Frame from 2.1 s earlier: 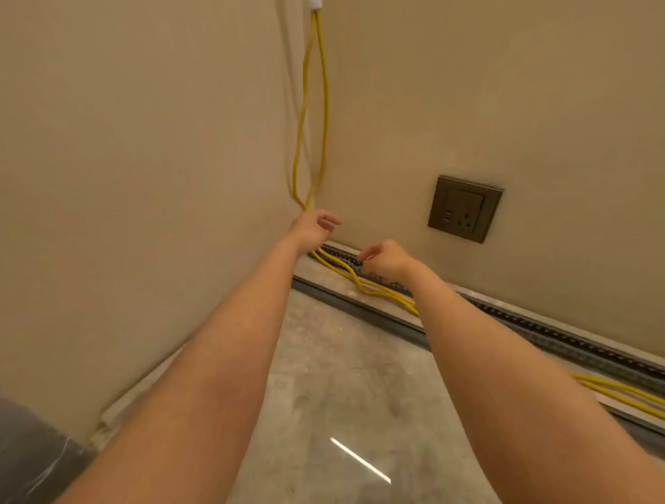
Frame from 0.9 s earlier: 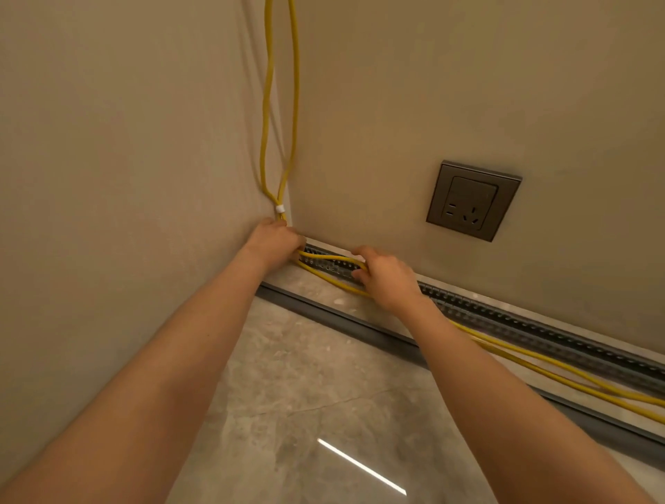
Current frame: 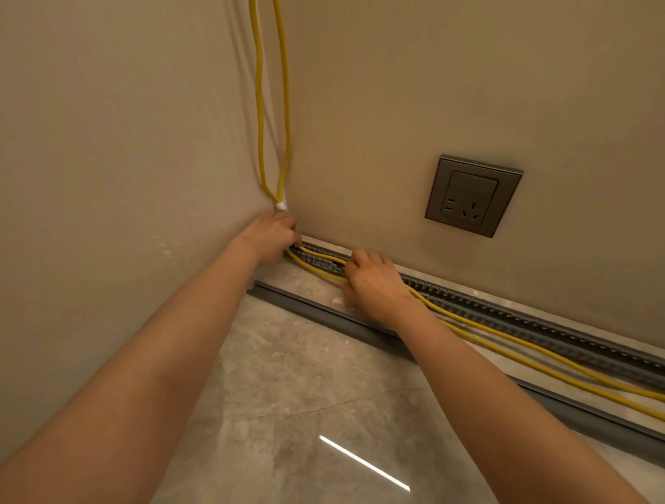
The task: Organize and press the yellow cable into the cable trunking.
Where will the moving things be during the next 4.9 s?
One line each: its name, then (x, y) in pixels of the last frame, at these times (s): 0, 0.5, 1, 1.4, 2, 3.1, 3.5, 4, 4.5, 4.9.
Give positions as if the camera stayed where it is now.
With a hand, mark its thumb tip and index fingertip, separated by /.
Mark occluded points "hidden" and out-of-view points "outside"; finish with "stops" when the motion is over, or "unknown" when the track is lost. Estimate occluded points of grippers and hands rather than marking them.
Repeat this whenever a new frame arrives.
yellow cable: (327, 258) (336, 265) (340, 259) (343, 263) (348, 263) (392, 276) (345, 266) (445, 296) (389, 279) (508, 320)
left hand: (288, 241)/(304, 236) (289, 237)/(296, 235) (276, 252)/(284, 247) (299, 236)/(302, 236) (305, 251)/(303, 249) (356, 266)/(360, 266) (398, 286)/(395, 284) (401, 283)/(411, 280) (442, 298)/(441, 296) (445, 296)/(444, 292)
right hand: (348, 277)/(349, 267) (352, 265)/(355, 256) (371, 265)/(362, 257) (357, 273)/(367, 274) (370, 262)/(362, 259) (422, 278)/(408, 276) (421, 289)/(403, 279) (473, 311)/(462, 296) (486, 313)/(471, 296) (573, 349)/(559, 329)

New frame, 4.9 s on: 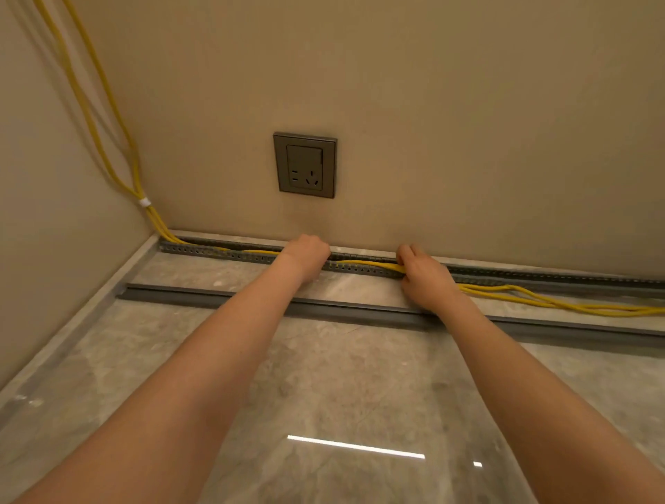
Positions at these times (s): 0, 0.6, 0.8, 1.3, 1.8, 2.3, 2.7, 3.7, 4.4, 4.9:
yellow cable: (364, 264) (366, 264) (379, 263) (358, 262) (453, 274) (459, 268) (462, 274) (508, 280) (510, 280) (476, 275)
left hand: (315, 257)/(316, 255) (328, 262)/(319, 258) (348, 268)/(348, 260) (406, 288)/(405, 266) (426, 274)/(430, 259) (435, 262)/(429, 262) (439, 272)/(437, 265) (478, 287)/(464, 279) (475, 285)/(465, 278) (531, 290)/(523, 277)
right hand: (409, 274)/(399, 262) (409, 268)/(400, 255) (412, 271)/(399, 253) (434, 284)/(413, 257) (480, 278)/(471, 267) (481, 277)/(479, 274) (492, 281)/(467, 266) (548, 286)/(530, 268) (553, 283)/(536, 270) (561, 292)/(535, 277)

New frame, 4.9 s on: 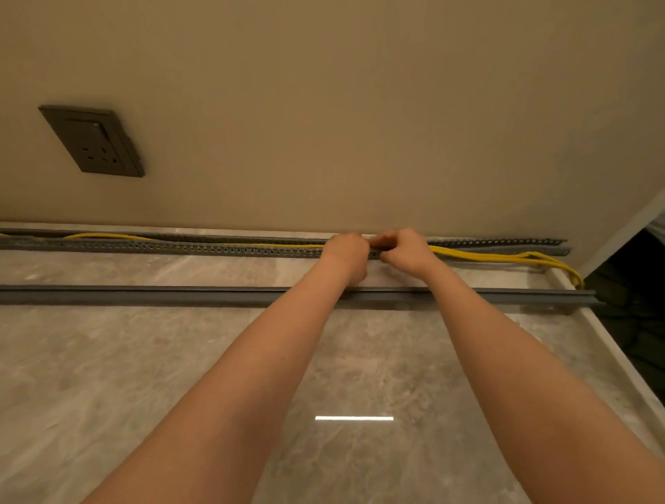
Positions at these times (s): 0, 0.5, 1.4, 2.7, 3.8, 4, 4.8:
yellow cable: (312, 246) (399, 245) (440, 248) (494, 247) (454, 244) (533, 244) (529, 241)
left hand: (356, 257)/(358, 245) (357, 263)/(355, 250) (415, 264)/(411, 252) (469, 257)/(456, 253) (511, 239)/(508, 232) (506, 240)/(503, 237) (499, 244)/(503, 241)
right hand: (386, 256)/(370, 243) (438, 243)/(431, 239) (472, 250)/(451, 235) (531, 251)/(515, 241) (534, 244)/(527, 236) (552, 257)/(550, 240) (565, 236)/(546, 232)

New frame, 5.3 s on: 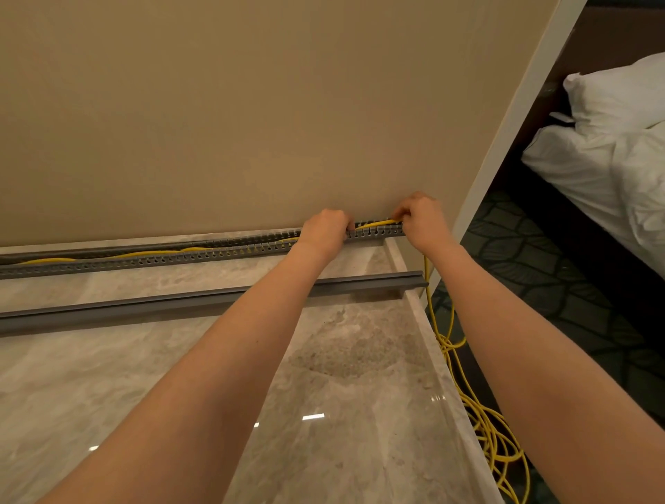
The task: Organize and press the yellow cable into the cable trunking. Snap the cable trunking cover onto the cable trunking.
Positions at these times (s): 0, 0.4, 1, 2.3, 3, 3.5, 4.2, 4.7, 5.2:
yellow cable: (374, 224) (373, 228) (305, 239) (202, 253) (189, 255) (474, 401) stops
gray trunking cover strip: (208, 300) (208, 300) (208, 300) (208, 300) (208, 300) (208, 300) (126, 306) (148, 287) (152, 258)
left hand: (338, 230)/(347, 224) (336, 231)/(346, 226) (371, 231)/(372, 224) (325, 244)/(323, 231) (307, 246)/(311, 234) (318, 303)/(314, 274) (298, 263)/(305, 250) (293, 262)/(318, 229) (289, 252)/(314, 221)
right hand: (411, 213)/(395, 213) (407, 224)/(393, 224) (404, 233)/(392, 227) (351, 242)/(341, 229) (334, 252)/(325, 232) (312, 287)/(322, 271) (352, 266)/(349, 250) (375, 253)/(359, 237) (373, 253)/(358, 232)

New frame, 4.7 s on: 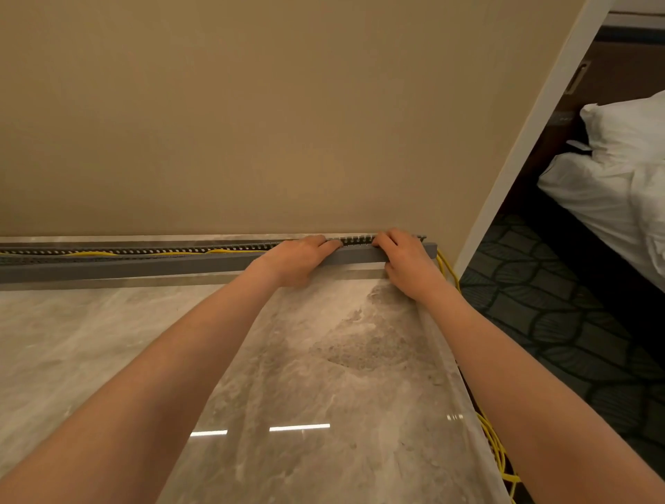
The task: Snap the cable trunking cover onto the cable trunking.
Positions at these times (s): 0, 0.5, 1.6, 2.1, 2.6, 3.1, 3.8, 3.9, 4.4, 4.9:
gray trunking cover strip: (208, 264) (210, 243) (213, 238) (248, 239) (279, 241) (303, 240) (300, 240) (302, 239) (300, 239) (308, 237)
left hand: (316, 264)/(339, 235) (312, 255)/(336, 227) (347, 248)/(342, 232) (369, 243)/(365, 234) (420, 248)/(424, 226) (421, 241)/(426, 237) (422, 247)/(424, 239) (422, 246)/(425, 237) (412, 242)/(429, 224) (416, 246)/(424, 232)
right hand: (392, 259)/(377, 244) (390, 260)/(376, 240) (381, 250)/(374, 234) (408, 249)/(428, 227) (420, 253)/(420, 241) (422, 254)/(418, 244) (425, 254)/(428, 241) (427, 255)/(429, 241) stops

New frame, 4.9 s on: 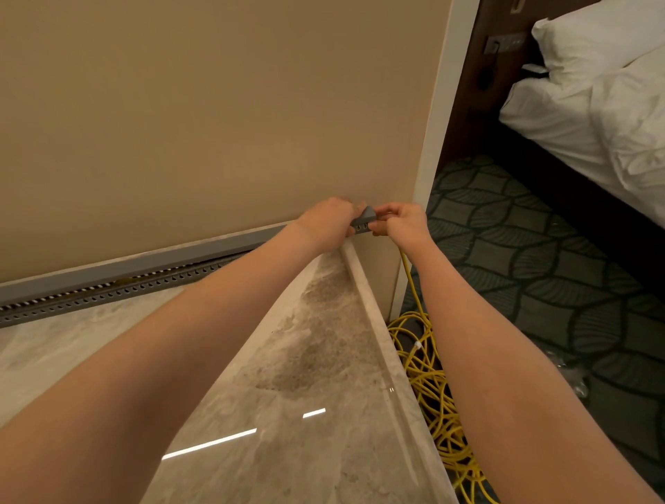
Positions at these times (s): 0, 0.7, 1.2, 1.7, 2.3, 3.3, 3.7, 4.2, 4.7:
gray trunking cover strip: (187, 254) (183, 258) (191, 260) (185, 259) (181, 261) (174, 263) (171, 266) (156, 270) (162, 268)
gray slotted cable trunking: (182, 274) (182, 274) (190, 279) (178, 279) (174, 281) (166, 285) (164, 288) (146, 292) (153, 290)
left hand: (350, 225)/(360, 206) (353, 226)/(363, 199) (349, 228)/(359, 205) (343, 230)/(355, 207) (339, 229)/(353, 206) (330, 233)/(344, 211) (329, 236)/(343, 214) (323, 247)/(342, 216) (338, 240)/(340, 208)
right hand: (372, 230)/(371, 216) (365, 220)/(365, 203) (374, 224)/(373, 208) (369, 233)/(371, 210) (360, 212)/(356, 227) (359, 220)/(360, 229) (360, 218)/(359, 227) (359, 218)/(352, 226) (352, 235)/(346, 223)

